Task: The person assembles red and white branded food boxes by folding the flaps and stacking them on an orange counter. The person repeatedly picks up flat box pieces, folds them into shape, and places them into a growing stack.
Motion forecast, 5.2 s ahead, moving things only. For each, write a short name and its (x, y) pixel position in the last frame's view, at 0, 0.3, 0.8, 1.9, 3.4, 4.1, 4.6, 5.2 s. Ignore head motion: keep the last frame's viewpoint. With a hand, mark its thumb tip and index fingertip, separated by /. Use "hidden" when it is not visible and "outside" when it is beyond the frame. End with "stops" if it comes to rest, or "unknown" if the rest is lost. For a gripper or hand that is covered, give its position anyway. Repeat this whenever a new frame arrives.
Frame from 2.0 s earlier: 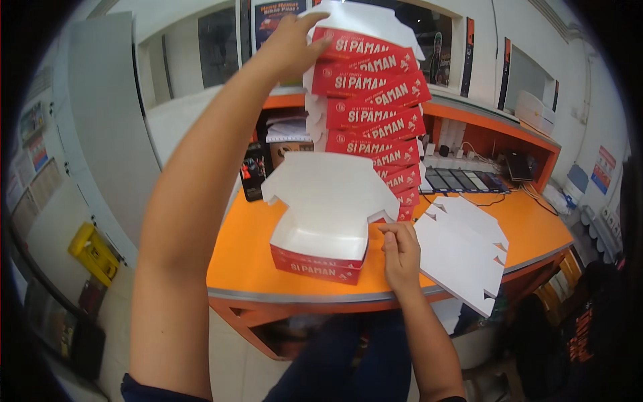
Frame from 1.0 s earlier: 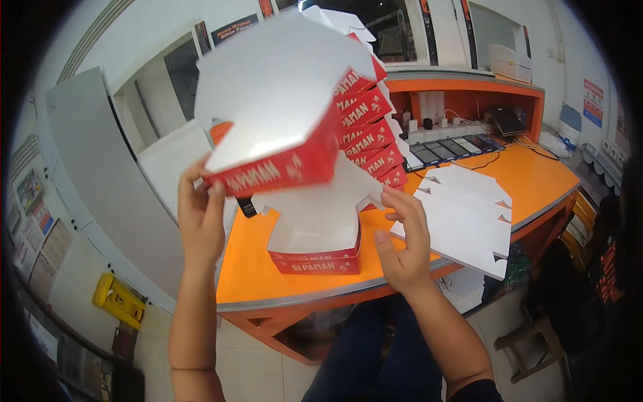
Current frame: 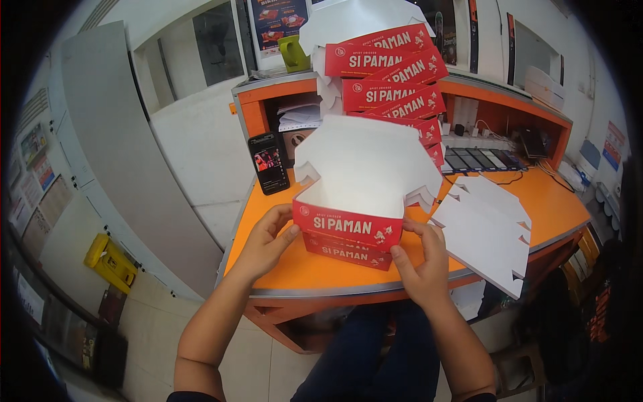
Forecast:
red and white food box: (357, 193) (360, 195) (361, 194) (360, 193) (362, 193) (366, 198) (367, 201) (365, 205)
stack of nested red and white food boxes: (347, 253) (347, 253) (347, 253) (347, 253) (347, 253) (363, 245) (365, 249) (364, 258)
left hand: (300, 226)/(303, 207) (307, 227)/(307, 215) (311, 232)/(303, 219) (311, 226)/(294, 212) (316, 224)/(319, 195) (323, 234)/(329, 197) (320, 218)/(326, 209) (319, 230)/(324, 212)
right hand: (392, 249)/(407, 223) (394, 252)/(408, 233) (397, 249)/(411, 244) (400, 243)/(413, 239) (394, 248)/(399, 213) (401, 231)/(406, 211) (418, 216)/(413, 214) (419, 222)/(411, 215)

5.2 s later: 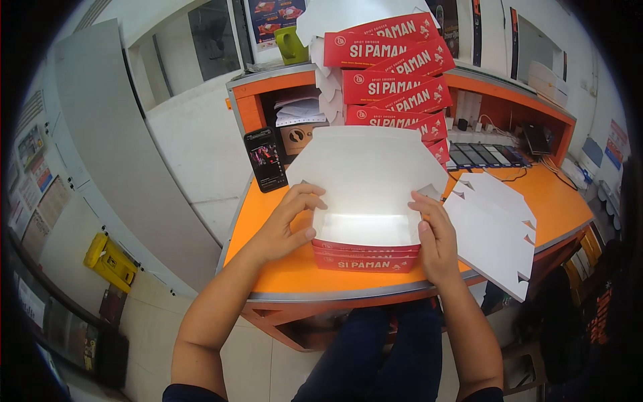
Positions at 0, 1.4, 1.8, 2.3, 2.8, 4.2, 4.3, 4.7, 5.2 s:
red and white food box: (387, 24) outside (378, 172) (372, 188) (370, 189) stops
left hand: (318, 232)/(323, 212) (283, 189)/(277, 174) (276, 188)/(273, 180) (317, 234)/(311, 210) (316, 232)/(311, 221) (319, 238)/(305, 232) (319, 236)/(312, 224) (318, 241)/(325, 217) (313, 206)/(337, 206)
right hand: (423, 222)/(414, 215) (444, 14)/(455, 4) (442, 225)/(461, 208) (423, 233)/(426, 203) (417, 234)/(422, 215) (423, 244)/(433, 239) (425, 240)/(429, 226) (427, 240)/(419, 223) (425, 194)/(401, 189)

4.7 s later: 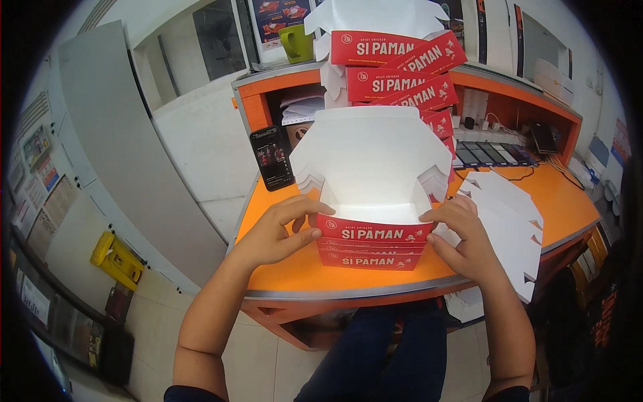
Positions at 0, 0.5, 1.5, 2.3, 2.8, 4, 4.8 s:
red and white food box: (378, 37) (378, 37) (378, 37) (378, 37) (365, 28) (374, 178) (378, 179)
left hand: (323, 239)/(330, 215) (318, 203)/(342, 204) (322, 216)/(324, 215) (312, 216)/(321, 193) (313, 213)/(313, 189) (327, 229)/(316, 199) (333, 231)/(321, 221)
right hand: (433, 238)/(425, 220) (431, 192)/(407, 186) (424, 221)/(408, 208) (464, 133)/(456, 122) (407, 35)/(405, 31) (432, 218)/(427, 204) (431, 229)/(441, 221)

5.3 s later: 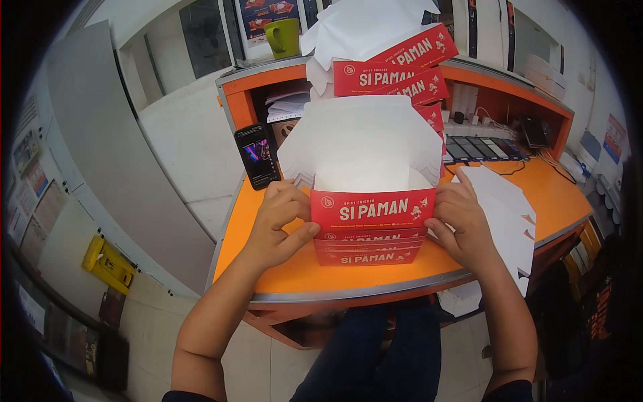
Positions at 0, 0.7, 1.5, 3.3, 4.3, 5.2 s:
red and white food box: (394, 43) (394, 43) (394, 43) (345, 139) (338, 173) (337, 174)
stack of nested red and white food boxes: (368, 251) (368, 251) (369, 251) (343, 251) stops
left hand: (319, 229)/(306, 223) (320, 234)/(302, 227) (323, 242)/(315, 225) (289, 236)/(269, 204) (283, 223)/(277, 212) (286, 230)/(273, 226)
right hand: (427, 223)/(437, 221) (429, 224)/(439, 218) (421, 238)/(426, 221) (430, 170)/(445, 158) (396, 222)/(407, 205) (397, 223)/(412, 216)

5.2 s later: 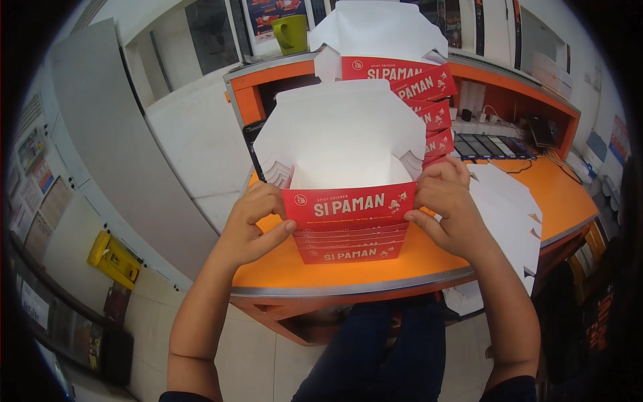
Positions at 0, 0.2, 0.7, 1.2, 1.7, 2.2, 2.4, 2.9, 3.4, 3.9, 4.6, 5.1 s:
red and white food box: (346, 169) (345, 168) (349, 175) (353, 174) (352, 178) (349, 176) (344, 178) (345, 199) hidden hidden hidden hidden
red and white food box: (382, 56) (382, 56) (382, 56) (382, 56) (382, 56) (381, 55) (373, 55) (312, 85) (353, 156) (352, 159) (352, 155) (354, 162)
left hand: (294, 224)/(280, 221) (295, 222)/(278, 220) (297, 234)/(298, 207) (295, 196)/(312, 190) (298, 202)/(309, 191) (299, 206)/(310, 190) (298, 209)/(305, 189) (288, 217)/(275, 174) (304, 213)/(298, 189) (307, 214)/(298, 208) (313, 218)/(293, 217) (317, 220)/(310, 188)
right hand: (405, 219)/(420, 212) (405, 216)/(418, 211) (409, 221)/(404, 194) (409, 172)/(389, 167) (412, 188)/(396, 177) (434, 64)/(431, 55) (413, 57)/(412, 55) (419, 119)/(412, 108) (421, 194)/(421, 176) (419, 209)/(428, 195) (417, 205)/(432, 200) (419, 207)/(410, 172)

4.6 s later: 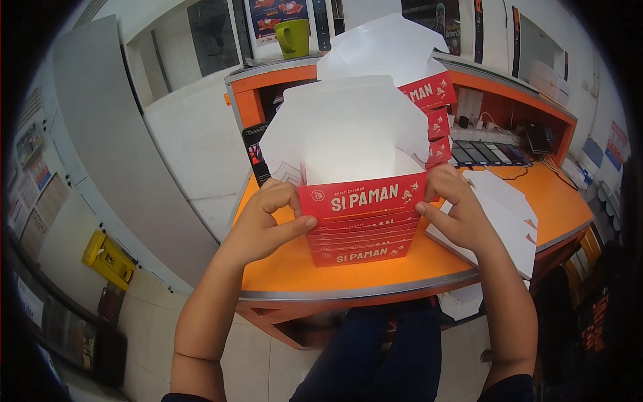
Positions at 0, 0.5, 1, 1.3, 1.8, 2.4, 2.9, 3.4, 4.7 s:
red and white food box: (356, 161) (357, 168) (360, 168) (361, 166) (356, 180) (357, 182) (345, 182) (342, 177) hidden
red and white food box: (400, 68) (400, 68) (400, 68) (400, 68) (400, 68) (400, 68) (400, 68) (400, 68) (355, 169)
stack of nested red and white food boxes: (362, 244) (362, 244) (365, 240) (365, 236) (359, 245) (360, 249) (352, 247) (350, 241) (358, 261)
left hand: (315, 222)/(295, 221) (320, 224)/(312, 193) (315, 233)/(319, 194) (312, 208)/(325, 168) (304, 203)/(314, 169) (313, 224)/(313, 209) (306, 219)/(297, 228) (312, 225)/(293, 229) (310, 254)/(279, 188)
right hand: (417, 210)/(432, 206) (420, 213)/(411, 178) (418, 210)/(413, 185) (414, 167)/(398, 161) (409, 187)/(395, 175) (422, 208)/(411, 175) (366, 238)/(397, 179) (368, 234)/(402, 180) (421, 219)/(434, 182)

